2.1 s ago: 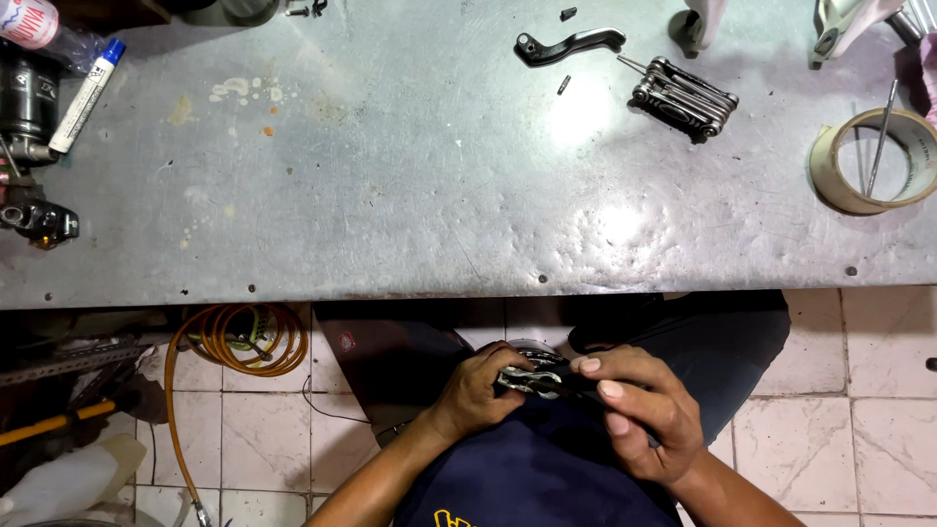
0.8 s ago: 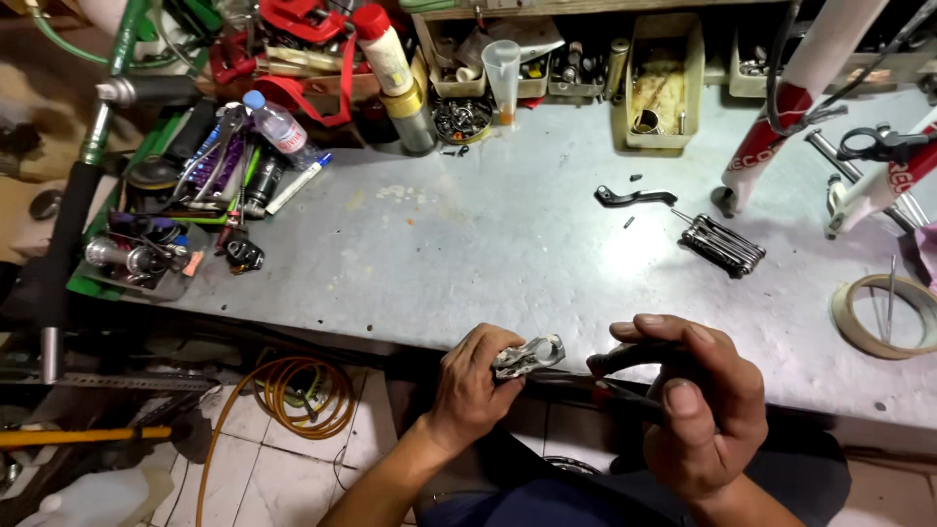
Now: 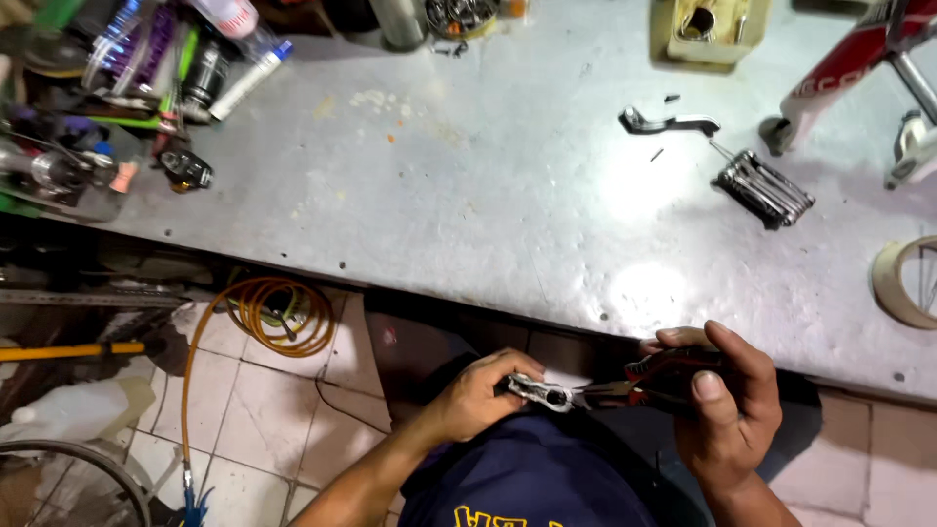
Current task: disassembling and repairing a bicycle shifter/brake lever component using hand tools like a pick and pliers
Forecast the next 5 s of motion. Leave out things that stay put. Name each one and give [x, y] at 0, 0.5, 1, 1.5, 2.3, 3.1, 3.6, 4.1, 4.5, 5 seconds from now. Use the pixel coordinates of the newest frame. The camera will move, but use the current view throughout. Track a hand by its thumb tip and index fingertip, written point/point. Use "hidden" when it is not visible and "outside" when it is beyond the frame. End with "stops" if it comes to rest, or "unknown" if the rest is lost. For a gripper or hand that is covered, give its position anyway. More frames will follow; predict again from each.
silver and black brake lever body: [537, 391] [556, 429] [549, 404] [541, 417] [550, 396] [530, 370] [589, 369] [544, 383] [539, 387] [538, 396]
red and black needle-nose pliers: [644, 384] [628, 422] [615, 420] [597, 435] [603, 422] [596, 404] [662, 414] [602, 408] [593, 406] [590, 406]
left hand: [523, 406]/[541, 382] [540, 432]/[561, 427] [538, 409]/[554, 398] [536, 431]/[554, 418] [537, 407]/[547, 388] [524, 378]/[534, 358] [586, 370]/[603, 350] [528, 395]/[548, 370] [529, 400]/[538, 384] [529, 406]/[534, 389]
right hand: [708, 379]/[715, 331] [663, 449]/[668, 412] [609, 429]/[598, 383] [578, 447]/[566, 409] [587, 427]/[587, 398] [573, 407]/[571, 374] [638, 417]/[637, 378] [582, 419]/[581, 396] [578, 416]/[578, 394] [574, 415]/[574, 388]

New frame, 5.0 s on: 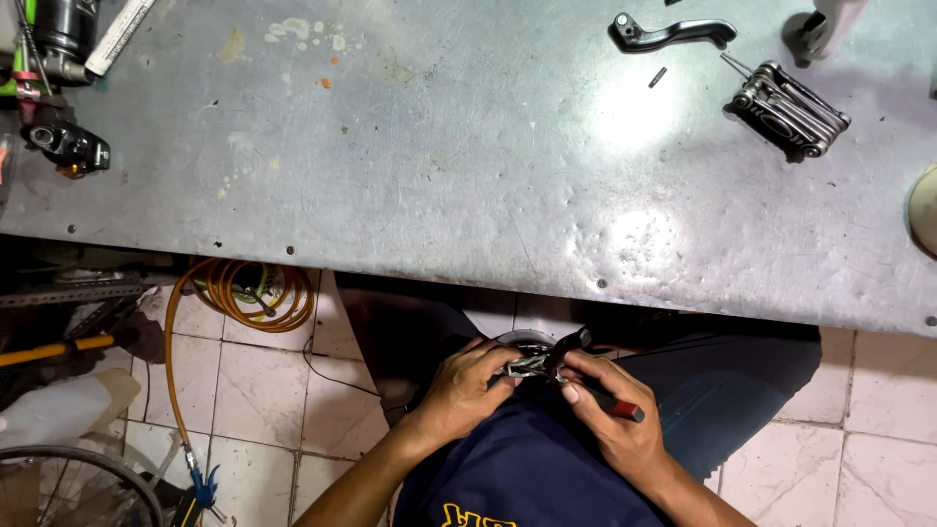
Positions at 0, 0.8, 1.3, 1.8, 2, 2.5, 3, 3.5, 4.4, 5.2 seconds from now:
silver and black brake lever body: [527, 366] [533, 366] [535, 368] [535, 373] [531, 376] [544, 369] [542, 379] [539, 369] [537, 372] [648, 210]
red and black needle-nose pliers: [584, 376] [587, 378] [588, 382] [589, 386] [585, 388] [594, 403] [603, 405] [597, 385] [592, 393] [896, 240]
left hand: [518, 378]/[523, 359] [523, 382]/[527, 360] [528, 385]/[534, 369] [529, 386]/[540, 370] [522, 388]/[535, 369] [550, 391]/[542, 359] [555, 411]/[528, 379] [549, 400]/[545, 358] [548, 395]/[547, 360] [660, 258]/[641, 217]
right hand: [568, 388]/[566, 358] [570, 389]/[569, 359] [570, 394]/[570, 364] [569, 396]/[567, 368] [567, 401]/[565, 376] [580, 402]/[566, 373] [585, 419]/[563, 386] [596, 395]/[573, 379] [583, 400]/[568, 387] [921, 277]/[825, 224]

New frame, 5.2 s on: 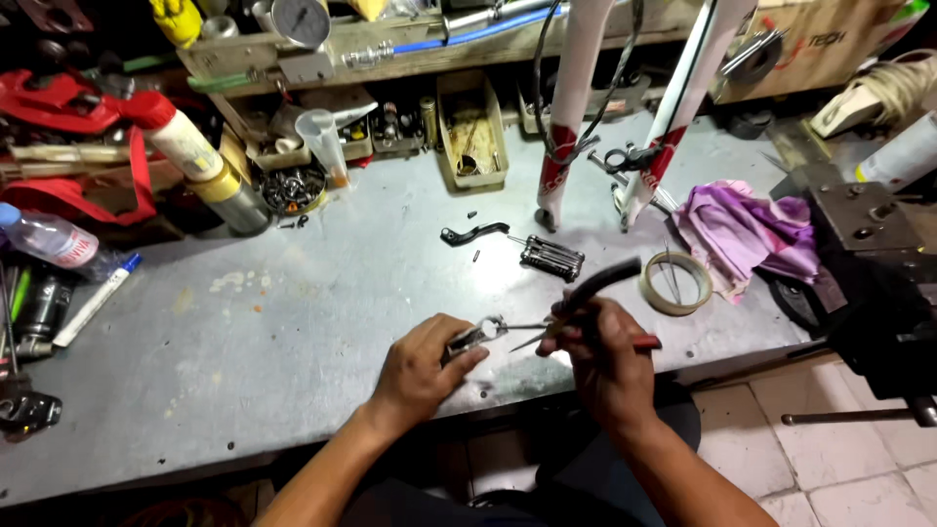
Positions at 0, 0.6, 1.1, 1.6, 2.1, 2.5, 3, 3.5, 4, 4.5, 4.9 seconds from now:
silver and black brake lever body: [474, 335] [468, 284] [470, 291] [475, 291] [476, 290] [473, 292] [474, 295] [472, 294] [474, 292] [490, 308] [498, 398]
red and black needle-nose pliers: [583, 315] [543, 299] [542, 301] [544, 303] [654, 206] outside [823, 54] [713, 158] [693, 185] [650, 262] [593, 373]
left hand: [487, 361]/[476, 341] [477, 297]/[465, 288] [478, 301]/[467, 294] [480, 301]/[470, 293] [480, 300]/[470, 292] [479, 305]/[469, 297] [480, 307]/[469, 300] [478, 304]/[468, 298] [479, 302]/[468, 295] [492, 319]/[486, 308] [508, 413]/[496, 392]
right hand: [592, 329]/[559, 316] [550, 294]/[530, 282] [542, 295]/[527, 276] [532, 301]/[519, 283] [611, 208]/[600, 204] outside [808, 37]/[787, 25] [710, 137]/[697, 137] [687, 170]/[680, 173] [653, 235]/[628, 228] [600, 362]/[590, 340]

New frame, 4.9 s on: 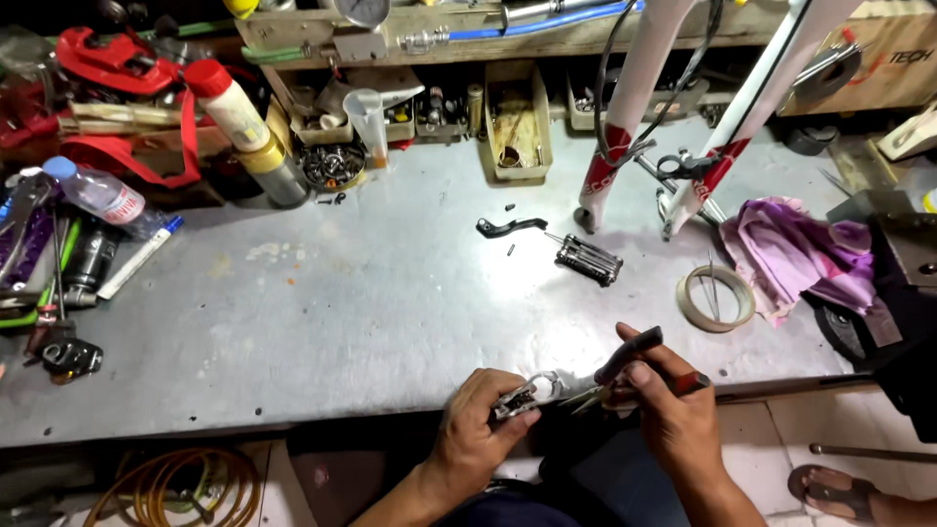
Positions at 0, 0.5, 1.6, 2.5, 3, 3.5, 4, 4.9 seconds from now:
silver and black brake lever body: [526, 394] [513, 458] [511, 484] [504, 488] [504, 490] [504, 493] [504, 500] [514, 493]
red and black needle-nose pliers: [622, 379] [573, 442] [561, 478] [542, 482] [550, 477] [546, 482] [547, 495] [565, 490]
left hand: [534, 410]/[524, 388] [520, 472]/[517, 452] [509, 498]/[509, 476] [507, 499]/[517, 476] [513, 502]/[513, 489] [511, 502]/[514, 492] [512, 513]/[519, 486] [513, 511]/[515, 478]
right hand: [632, 369]/[622, 345] [586, 432]/[564, 427] [544, 482]/[534, 466] [531, 490]/[527, 478] [540, 486]/[536, 466] [536, 493]/[530, 465] [535, 499]/[525, 475] [568, 502]/[554, 471]

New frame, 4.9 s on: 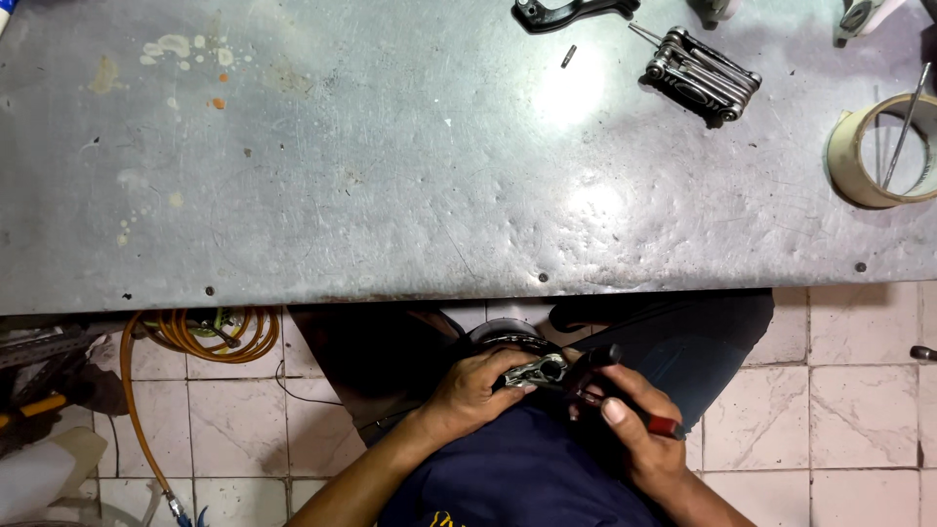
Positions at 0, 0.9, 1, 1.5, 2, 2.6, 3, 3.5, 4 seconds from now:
red and black needle-nose pliers: [603, 389] [621, 407] [617, 404] [601, 393] [603, 397] [613, 396] stops
right hand: [606, 405]/[591, 365] [627, 415]/[603, 385] [624, 416]/[610, 376] [595, 401]/[588, 367] [603, 421]/[611, 367] [620, 418]/[633, 367] [620, 420]/[633, 366] [626, 413]/[646, 361] [623, 416]/[638, 364]

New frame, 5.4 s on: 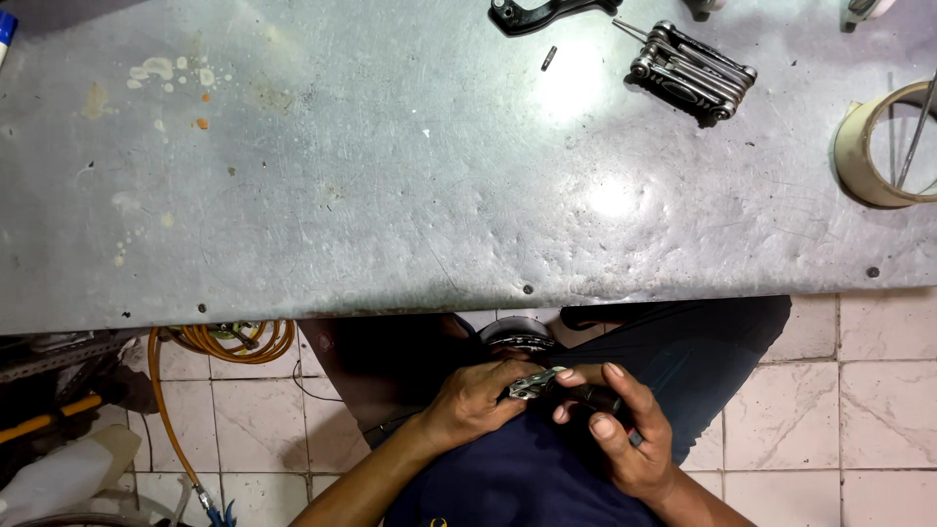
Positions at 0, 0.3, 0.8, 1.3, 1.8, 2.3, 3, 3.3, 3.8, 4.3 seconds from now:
silver and black brake lever body: [531, 384] [530, 383] [528, 387] [516, 243] [505, 153] [494, 106] [451, 2] outside outside outside
red and black needle-nose pliers: [593, 400] [592, 397] [586, 403] [649, 336] [589, 162] [602, 55] outside outside outside outside
left hand: [530, 398]/[542, 372] [528, 399]/[540, 372] [528, 400]/[542, 374] [540, 262]/[562, 220] [472, 172]/[519, 116] [482, 123]/[516, 66] [459, 34]/outside [404, 6]/outside [411, 16]/outside [408, 4]/outside
right hand: [602, 423]/[612, 371] [600, 420]/[610, 369] [593, 422]/[599, 382] [673, 380]/[781, 328] [625, 208]/[685, 107] [635, 94]/outside outside outside outside outside

